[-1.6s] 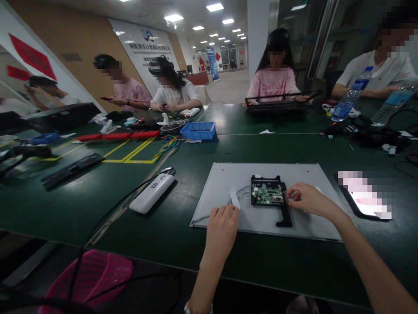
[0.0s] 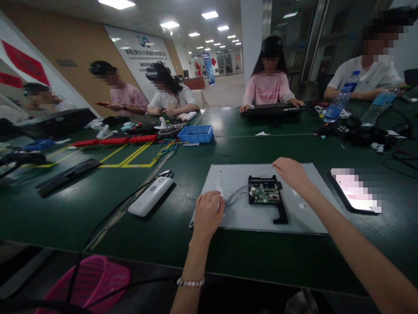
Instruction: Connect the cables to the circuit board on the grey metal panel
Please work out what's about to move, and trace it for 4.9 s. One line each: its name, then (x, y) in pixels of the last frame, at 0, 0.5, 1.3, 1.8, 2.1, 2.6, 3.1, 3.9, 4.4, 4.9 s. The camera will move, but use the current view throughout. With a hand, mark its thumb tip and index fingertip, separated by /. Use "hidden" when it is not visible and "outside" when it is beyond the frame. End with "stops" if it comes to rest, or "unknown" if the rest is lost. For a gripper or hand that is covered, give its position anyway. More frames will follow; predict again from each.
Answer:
small white tape tab: (274, 167) (286, 174) (286, 174) (285, 173) (285, 172) (255, 174) stops
left hand: (222, 200)/(225, 200) (222, 200)/(225, 200) (265, 196)/(259, 167) (259, 204)/(255, 171) (259, 204)/(255, 172) (259, 204)/(255, 172) (259, 204)/(255, 173) (260, 205)/(254, 173) (262, 205)/(261, 173) (267, 206)/(270, 179)
right hand: (275, 168)/(275, 169) (295, 176)/(289, 172) (289, 180)/(285, 171) (288, 177)/(284, 177) (288, 173)/(284, 173) (259, 175)/(258, 177) (258, 177)/(256, 179) (276, 172)/(271, 169) (305, 188)/(303, 184) (296, 186)/(295, 187)

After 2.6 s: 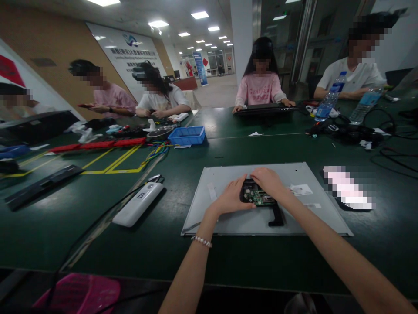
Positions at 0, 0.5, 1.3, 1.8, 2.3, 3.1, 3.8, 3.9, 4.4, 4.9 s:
long white tape strip: (212, 191) (212, 191) (212, 191) (212, 191) (212, 191) (212, 191) (212, 191) (213, 192) (215, 195) (226, 207)
small white tape piece: hidden hidden hidden (294, 189) (289, 190) (278, 195) stops
left hand: (254, 208)/(249, 174) (254, 208)/(249, 175) (255, 208)/(248, 175) (257, 208)/(255, 175) (263, 209)/(265, 181) (274, 210)/(279, 199) (258, 193)/(260, 178) (236, 181)/(236, 169) (209, 186)/(211, 185) (218, 194)/(221, 195)
right hand: (253, 177)/(252, 179) (253, 180)/(250, 181) (270, 173)/(265, 171) (299, 189)/(298, 184) (291, 187)/(289, 188) (279, 195)/(278, 197) (282, 187)/(280, 188) (281, 187)/(279, 188) (275, 191)/(272, 193) (254, 218)/(244, 199)

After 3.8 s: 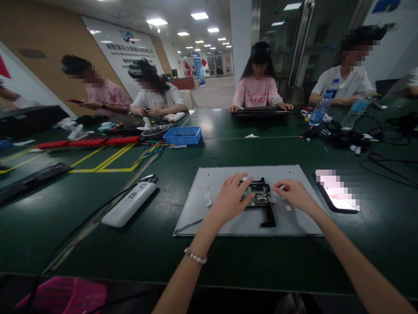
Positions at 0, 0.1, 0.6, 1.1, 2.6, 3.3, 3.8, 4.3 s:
long white tape strip: (208, 197) (208, 197) (209, 197) (219, 208) (222, 207) (222, 211) stops
left hand: (252, 195)/(255, 180) (231, 183)/(231, 171) (203, 187)/(206, 187) (212, 196)/(215, 197) (220, 211)/(221, 200) (221, 216)/(222, 200) stops
right hand: (276, 189)/(273, 191) (275, 189)/(272, 191) (269, 193)/(266, 196) (247, 220)/(238, 201) (229, 248)/(223, 220) (231, 254)/(223, 222) (232, 256)/(224, 223) (247, 221)/(239, 206)

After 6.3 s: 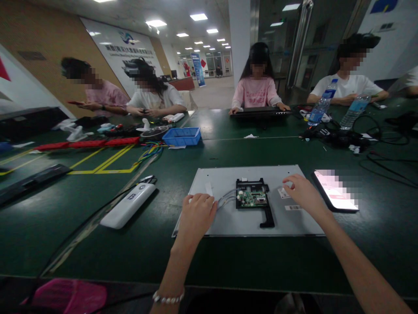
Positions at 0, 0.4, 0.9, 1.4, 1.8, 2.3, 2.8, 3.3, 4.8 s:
small white tape tab: (244, 181) (244, 179) (251, 170) (276, 177) (275, 178) (275, 178) (275, 178) (275, 178) (259, 174)
left hand: (216, 202)/(216, 203) (243, 183)/(243, 184) (250, 173)/(251, 176) (274, 180)/(271, 179) (252, 192)/(250, 170) (244, 208)/(243, 174) (240, 211)/(242, 175) stops
right hand: (286, 186)/(283, 184) (282, 187)/(279, 186) (285, 184)/(281, 183) (288, 184)/(283, 181) (283, 190)/(279, 186) (284, 187)/(283, 184) (281, 186)/(283, 186) (286, 189)/(284, 188) (260, 175)/(256, 175)

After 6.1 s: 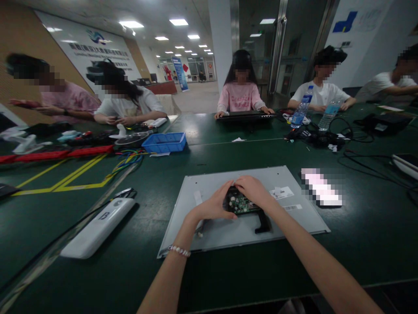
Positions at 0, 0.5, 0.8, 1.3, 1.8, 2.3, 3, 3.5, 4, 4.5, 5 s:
small white tape piece: (275, 194) (275, 194) (275, 194) (276, 192) (276, 190) (274, 194) (263, 202) stops
right hand: (238, 186)/(235, 188) (238, 186)/(234, 187) (238, 187)/(234, 187) (252, 182)/(249, 181) (282, 188)/(276, 181) (278, 191)/(277, 191) (265, 201)/(262, 201) (266, 202)/(264, 202) (268, 184)/(262, 178) (264, 194)/(258, 175) (266, 208)/(261, 195)

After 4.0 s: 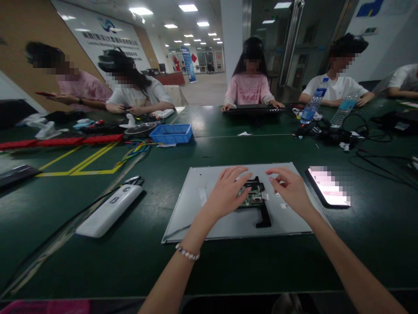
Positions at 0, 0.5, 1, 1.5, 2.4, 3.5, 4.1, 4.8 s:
long white tape strip: (203, 195) (203, 195) (203, 195) (205, 194) (206, 193) (214, 206) (216, 207) (217, 210)
left hand: (249, 189)/(255, 177) (252, 200)/(259, 189) (246, 195)/(253, 186) (230, 184)/(235, 175) (199, 183)/(202, 182) (209, 197)/(211, 195) (217, 209)/(216, 207) (212, 204)/(212, 203)
right hand: (273, 180)/(266, 173) (268, 189)/(263, 169) (269, 203)/(265, 190) (263, 196)/(253, 189) (263, 196)/(252, 190) (224, 248)/(217, 222) (224, 250)/(217, 224) (226, 253)/(220, 229)

